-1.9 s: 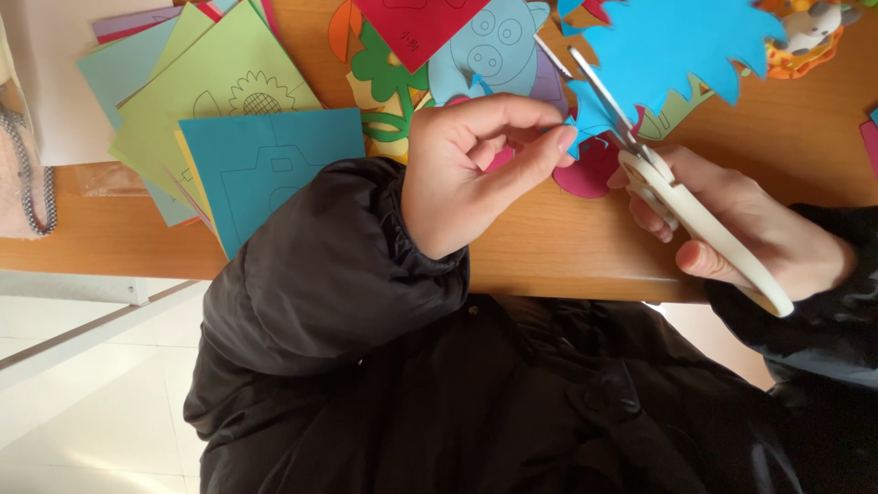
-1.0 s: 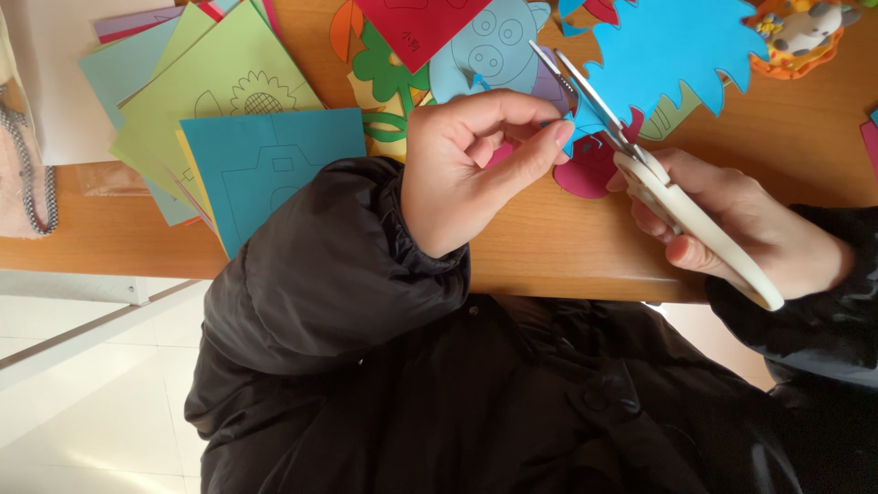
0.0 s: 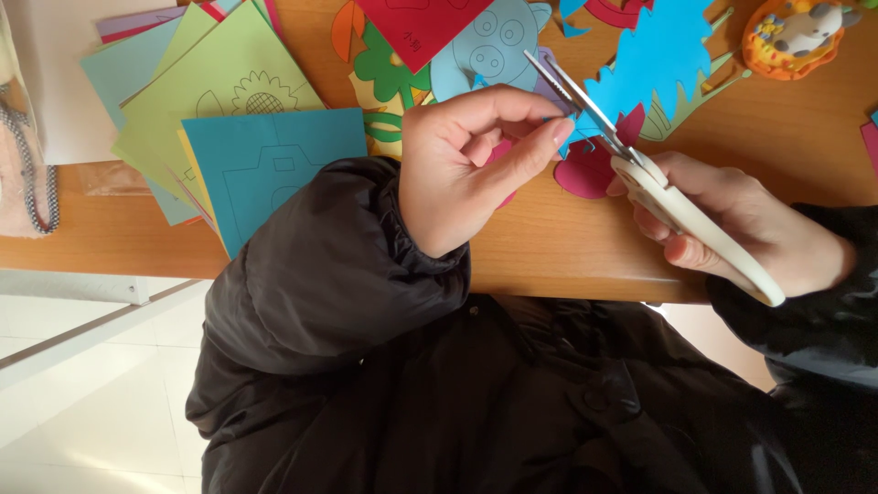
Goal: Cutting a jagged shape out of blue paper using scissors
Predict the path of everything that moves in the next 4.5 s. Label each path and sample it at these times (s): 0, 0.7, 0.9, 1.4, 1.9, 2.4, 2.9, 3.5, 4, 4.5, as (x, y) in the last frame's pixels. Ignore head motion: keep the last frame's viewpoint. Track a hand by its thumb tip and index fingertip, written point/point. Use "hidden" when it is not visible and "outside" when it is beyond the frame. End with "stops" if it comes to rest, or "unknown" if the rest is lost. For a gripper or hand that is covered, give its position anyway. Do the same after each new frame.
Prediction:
blue paper tree cutout: (650, 60) (656, 59) (637, 73) (626, 84) (653, 75) (628, 86) (634, 86) (636, 85) (628, 88) (626, 86)
left hand: (565, 131)/(566, 124) (570, 136)/(564, 151) (565, 129)/(564, 140) (561, 126)/(568, 133) (565, 131)/(566, 141) (566, 129)/(568, 139) (565, 135)/(565, 132) (566, 133)/(559, 148) stops
right hand: (674, 247)/(614, 199) (675, 248)/(610, 193) (671, 249)/(612, 203) (668, 253)/(610, 204) (673, 255)/(609, 208) (668, 254)/(612, 213) (672, 250)/(608, 201) (671, 251)/(608, 207) (677, 256)/(607, 205) (679, 257)/(603, 213)

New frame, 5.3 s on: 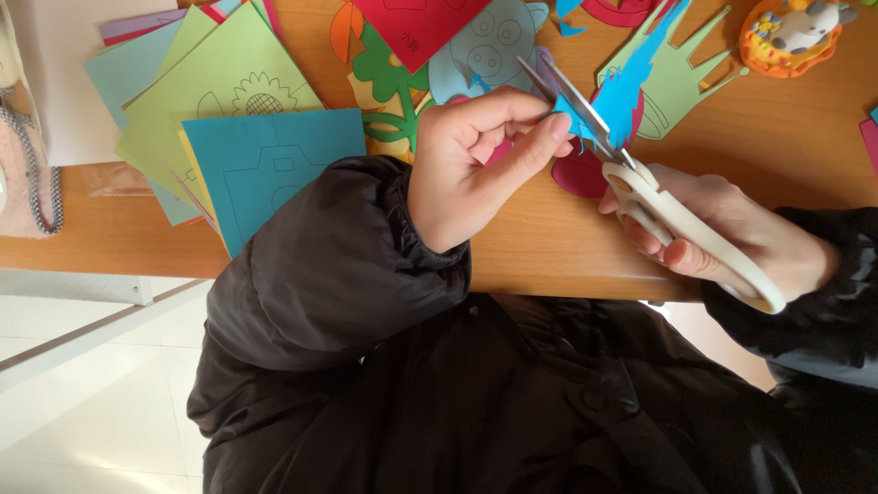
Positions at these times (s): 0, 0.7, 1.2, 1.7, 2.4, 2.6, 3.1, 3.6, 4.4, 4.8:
blue paper tree cutout: (623, 85) (626, 83) (627, 84) (628, 89) (634, 91) (619, 92) (604, 95) (603, 95) (606, 95) (611, 94)

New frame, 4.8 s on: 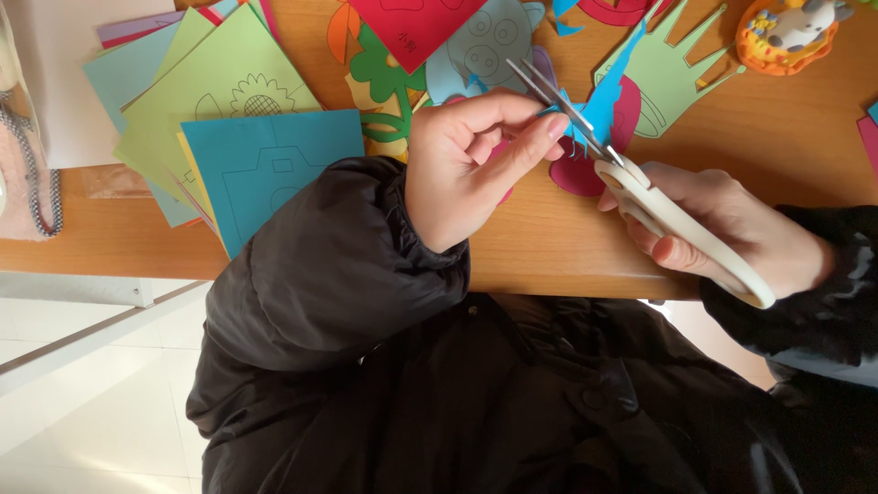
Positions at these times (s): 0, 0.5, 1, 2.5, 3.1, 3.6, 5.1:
white-handled scissors: (634, 184) (635, 181) (637, 182) (635, 182) (640, 183) (720, 205) (734, 99)
blue paper tree cutout: (605, 95) (608, 91) (570, 91) (616, 77) (609, 77) (535, 22) (574, 66)
left hand: (557, 126)/(559, 140) (556, 123)/(562, 131) (554, 132)/(548, 137) (568, 139)/(557, 150) (563, 136)/(563, 138) (499, 96)/(499, 80) (584, 163)/(551, 175)
right hand: (662, 251)/(603, 213) (665, 249)/(600, 207) (664, 247)/(599, 200) (653, 262)/(604, 182) (665, 261)/(602, 189) (700, 283)/(670, 236) (599, 167)/(669, 95)

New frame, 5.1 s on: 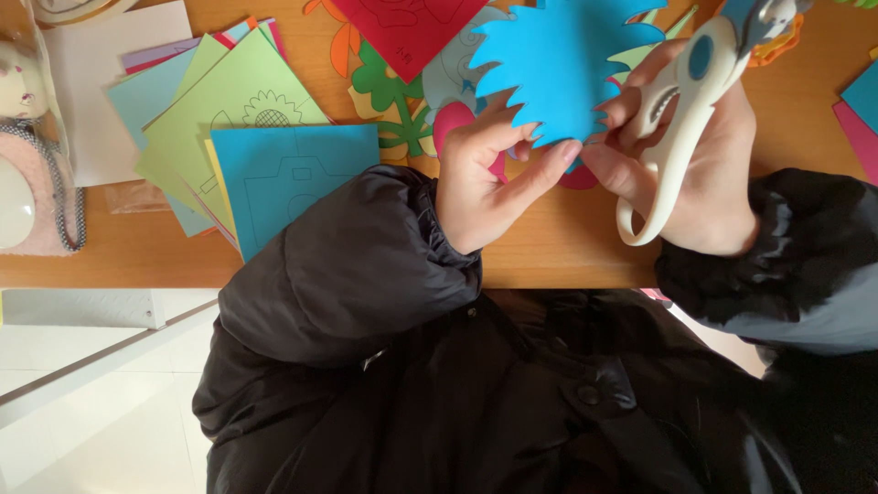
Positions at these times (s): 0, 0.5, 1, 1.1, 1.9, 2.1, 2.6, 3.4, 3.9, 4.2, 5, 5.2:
white-handled scissors: (702, 82) (719, 65) (703, 79) (701, 83) (672, 96) (679, 90) (740, 83) (716, 96) (627, 152) (637, 144) stops
blue paper tree cutout: (556, 62) (535, 62) (505, 58) (508, 61) (509, 69) (505, 73) (545, 96) (525, 89) (516, 93) (536, 106) stops
left hand: (570, 148)/(541, 163) (560, 133)/(504, 174) (540, 116)/(489, 159) (542, 118)/(498, 154) (547, 123)/(534, 140) (548, 127)/(531, 137) (531, 139)/(520, 122) (535, 120)/(468, 171) (527, 120)/(465, 179) (544, 134)/(466, 187) (546, 139)/(532, 169) (549, 136)/(521, 180)
right hand: (586, 154)/(644, 83) (600, 135)/(660, 69) (592, 152)/(641, 93) (591, 153)/(641, 95) (585, 174)/(625, 107) (590, 164)/(628, 98) (612, 139)/(674, 67) (680, 166)/(636, 157) (626, 244)/(588, 207) (640, 241)/(602, 193) (638, 237)/(600, 194) (632, 236)/(600, 192)

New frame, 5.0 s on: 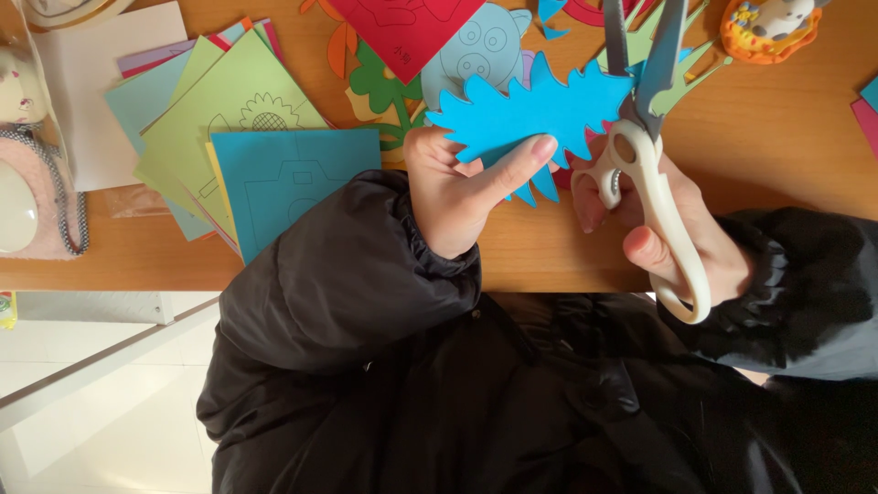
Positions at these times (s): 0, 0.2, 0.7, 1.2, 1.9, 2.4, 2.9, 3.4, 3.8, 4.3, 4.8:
white-handled scissors: (641, 148) (639, 148) (639, 145) (640, 146) (641, 143) (642, 144) (644, 144) (643, 144) (641, 145) (621, 168) (622, 165)
blue paper tree cutout: (535, 113) (535, 113) (531, 111) (528, 114) (532, 118) (530, 120) (530, 119) (530, 119) (535, 123) (514, 121) (516, 123)
left hand: (547, 143)/(533, 173) (550, 141)/(521, 186) (540, 141)/(535, 173) (543, 147)/(489, 191) (549, 147)/(509, 189) (550, 148)/(514, 184) (552, 148)/(515, 183) (551, 148)/(518, 183) (539, 138)/(469, 188) (522, 128)/(486, 185) (530, 135)/(497, 179)
right hand: (641, 250)/(604, 200) (636, 248)/(604, 197) (638, 243)/(588, 168) (640, 240)/(607, 197) (638, 236)/(612, 205) (639, 237)/(591, 158) (639, 239)/(609, 201) (637, 236)/(605, 192) (637, 238)/(620, 211) (632, 246)/(596, 202) (640, 251)/(584, 195)

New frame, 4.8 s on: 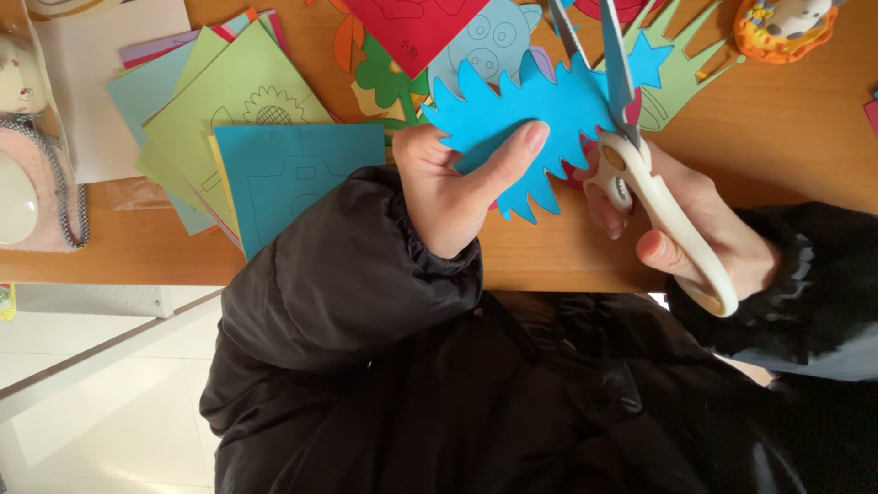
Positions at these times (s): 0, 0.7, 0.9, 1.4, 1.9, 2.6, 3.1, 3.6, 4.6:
white-handled scissors: (634, 162) (641, 155) (640, 155) (638, 153) (637, 151) (640, 149) (640, 150) (637, 148) (654, 131)
blue paper tree cutout: (527, 118) (561, 135) (561, 135) (563, 136) (565, 138) (567, 139) (572, 141) (575, 140) (571, 129)
left hand: (541, 130)/(506, 174) (559, 148)/(538, 176) (560, 146)/(535, 185) (561, 147)/(534, 185) (566, 152)/(544, 185) (539, 131)/(524, 167) (547, 143)/(522, 173) (550, 142)/(520, 185) (539, 138)/(537, 163)
right hand: (652, 249)/(594, 192) (658, 242)/(583, 146) (656, 240)/(576, 152) (653, 240)/(570, 161) (646, 237)/(574, 175) (645, 234)/(573, 151) (646, 236)/(588, 187) (637, 233)/(604, 212) (664, 214)/(597, 130)

